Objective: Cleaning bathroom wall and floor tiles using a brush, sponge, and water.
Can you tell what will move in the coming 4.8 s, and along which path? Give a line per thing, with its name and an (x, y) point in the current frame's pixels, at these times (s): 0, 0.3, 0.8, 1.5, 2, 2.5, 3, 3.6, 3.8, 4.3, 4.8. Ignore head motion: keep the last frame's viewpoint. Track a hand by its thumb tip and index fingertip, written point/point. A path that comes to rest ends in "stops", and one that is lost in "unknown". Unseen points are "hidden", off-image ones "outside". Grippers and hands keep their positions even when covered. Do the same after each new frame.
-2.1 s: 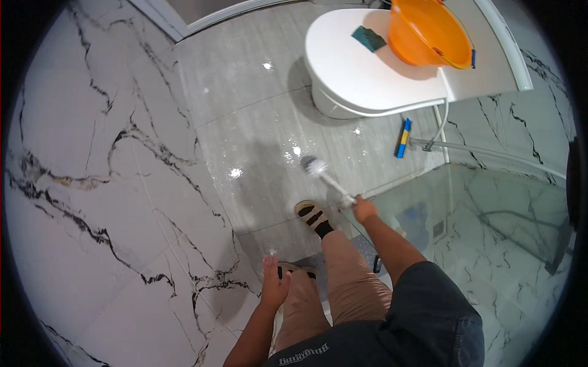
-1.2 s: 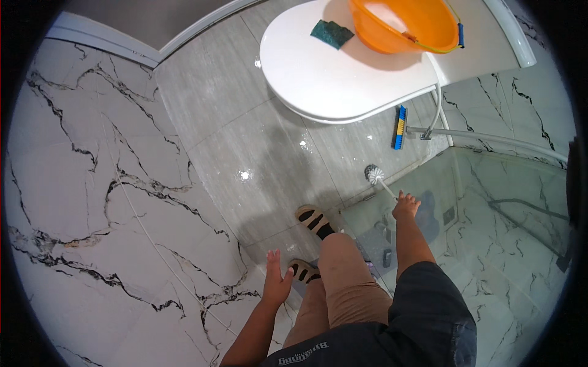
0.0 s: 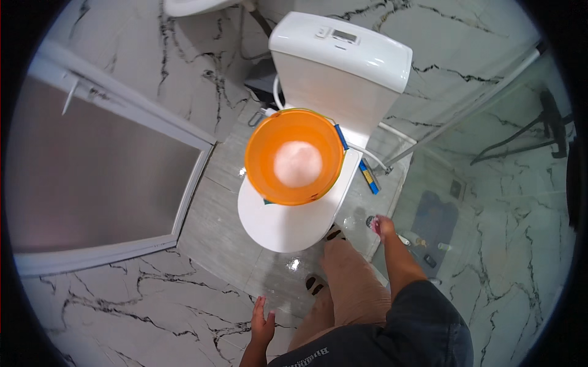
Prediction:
chrome sprayer with white hose: (385, 169) (385, 169) (411, 157) (380, 52) (167, 150) (157, 221) (215, 170) (217, 170) (218, 165) (168, 205) (176, 223)
left hand: (273, 313)/(263, 298) (277, 284)/(273, 268) (280, 215)/(279, 195) (243, 91)/(237, 89) (168, 151)/(143, 128) (119, 225)/(105, 218) (211, 168)/(212, 165) (213, 167)/(213, 161) (214, 163)/(212, 154) (147, 217)/(143, 204) (164, 243)/(143, 239)
right hand: (377, 215)/(373, 217) (377, 168)/(370, 171) (396, 150)/(392, 148) (368, 31)/(363, 29) (158, 175)/(157, 156) (157, 196)/(162, 202) (230, 130)/(223, 136) (239, 124)/(239, 129) (226, 126)/(229, 127) (164, 214)/(163, 209) (175, 227)/(165, 231)

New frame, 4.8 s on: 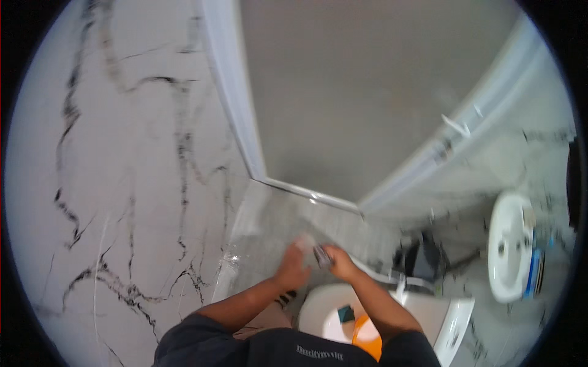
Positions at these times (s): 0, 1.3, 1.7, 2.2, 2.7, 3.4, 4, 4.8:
chrome sprayer with white hose: (322, 256) (302, 348) outside (288, 302) (320, 313) (528, 314) (492, 363) (453, 343)
left hand: (309, 262)/(311, 242) (349, 324)/(349, 319) (356, 350)/(358, 344) (236, 268)/(237, 263) (280, 257)/(281, 245) unknown
right hand: (322, 264)/(315, 252) (305, 352)/(289, 338) outside (282, 307)/(274, 296) (309, 316)/(304, 306) (514, 324)/(540, 303) outside/(496, 361) (422, 362)/(443, 343)

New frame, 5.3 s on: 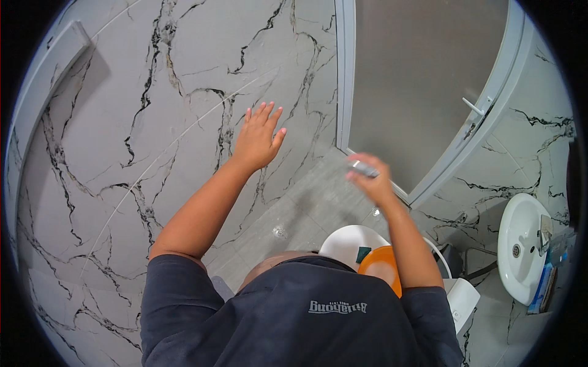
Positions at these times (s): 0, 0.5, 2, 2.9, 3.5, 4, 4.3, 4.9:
chrome sprayer with white hose: (364, 169) (351, 195) (376, 178) (347, 215) (349, 227) (401, 208) (379, 192) (412, 162)
left hand: (282, 130)/(279, 108) (285, 157)/(282, 141) (321, 128)/(324, 129) (325, 171)/(327, 163) (331, 201)/(333, 190) (348, 200)/(352, 188) (362, 180)/(369, 163) (368, 146)/(367, 114)
right hand: (351, 174)/(353, 159) (349, 194)/(349, 182) (356, 183)/(363, 166) (343, 216)/(342, 203) (344, 234)/(342, 220) (393, 210)/(395, 196) (370, 193)/(375, 177) (397, 160)/(406, 145)

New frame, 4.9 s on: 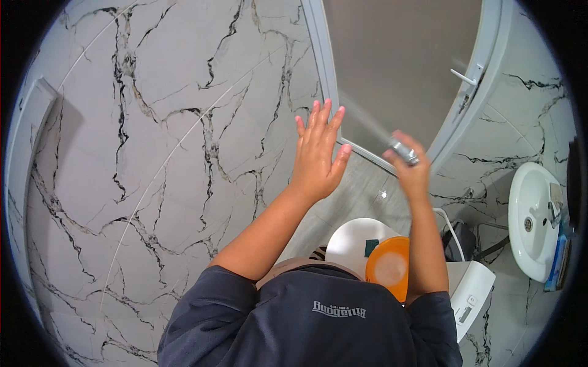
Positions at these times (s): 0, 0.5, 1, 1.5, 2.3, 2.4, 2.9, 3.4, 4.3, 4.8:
orange plastic bucket: (390, 267) (390, 267) (390, 267) (390, 267) (388, 269) (386, 267) (399, 245) (376, 184) (386, 269) (379, 266)
green scouring sponge: (371, 247) (371, 247) (371, 247) (371, 247) hidden hidden hidden (378, 248) (391, 258) (393, 260)
chrome sprayer with white hose: (404, 152) (378, 193) (439, 202) (447, 311) (391, 317) stops
left hand: (348, 146)/(342, 110) (333, 176)/(329, 155) (334, 199)/(335, 181) (357, 214)/(361, 204) (361, 251)/(357, 243) (363, 252)/(358, 248) (372, 224)/(377, 222) (342, 172)/(348, 164) (363, 243)/(369, 238) (361, 245)/(367, 241)
right hand: (387, 152)/(395, 134) (367, 195)/(373, 180) (432, 202)/(439, 192) (442, 303)/(446, 306) (389, 314)/(386, 312) (386, 313)/(384, 312) (384, 317)/(388, 314) (362, 257)/(366, 247) (382, 260)/(388, 261) (381, 260)/(385, 260)

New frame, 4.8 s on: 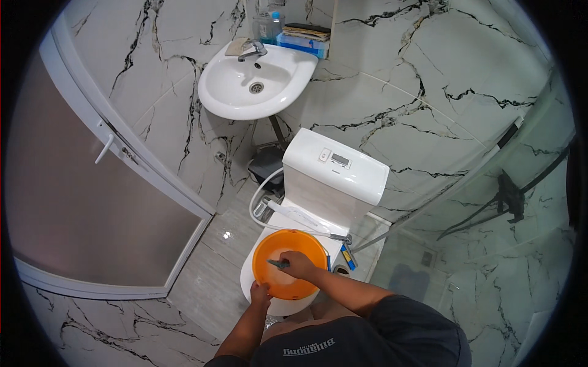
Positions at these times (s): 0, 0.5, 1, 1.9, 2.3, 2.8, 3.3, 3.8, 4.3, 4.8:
orange plastic bucket: (289, 264) (278, 261) (335, 243) hidden hidden hidden hidden hidden hidden hidden
green scouring sponge: (277, 263) (297, 242) (516, 109) (528, 84) (535, 79) (534, 66) (525, 51) (526, 47) (533, 58) (525, 63)
left hand: (269, 285)/(264, 278) (251, 279)/(242, 274) (353, 173)/(356, 155) (439, 54)/(448, 37) (438, 53)/(446, 35) unknown
right hand: (281, 268)/(281, 263) (294, 241)/(288, 235) (508, 106)/(516, 108) (516, 87)/(525, 82) (517, 71)/(533, 71) (515, 57)/(532, 56) (508, 44)/(523, 42) (503, 39)/(516, 32) (510, 45)/(526, 45) (503, 61)/(516, 52)

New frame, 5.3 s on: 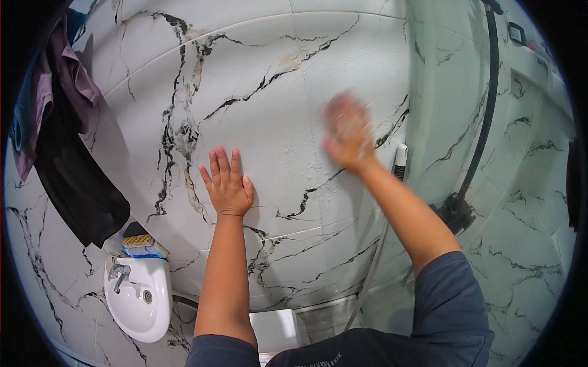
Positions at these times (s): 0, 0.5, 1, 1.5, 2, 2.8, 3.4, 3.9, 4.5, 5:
green scouring sponge: hidden hidden hidden (374, 129) (377, 152) (334, 179) (304, 66) (288, 2) (253, 39) (187, 54)
right hand: (327, 143)/(325, 114) (306, 120)/(302, 87) (296, 94)/(287, 60) (353, 149)/(372, 125) (350, 167)/(378, 150) (314, 195)/(328, 170) (290, 109)/(282, 77) (270, 42)/(256, 10) (241, 74)/(224, 43) (192, 83)/(170, 64)

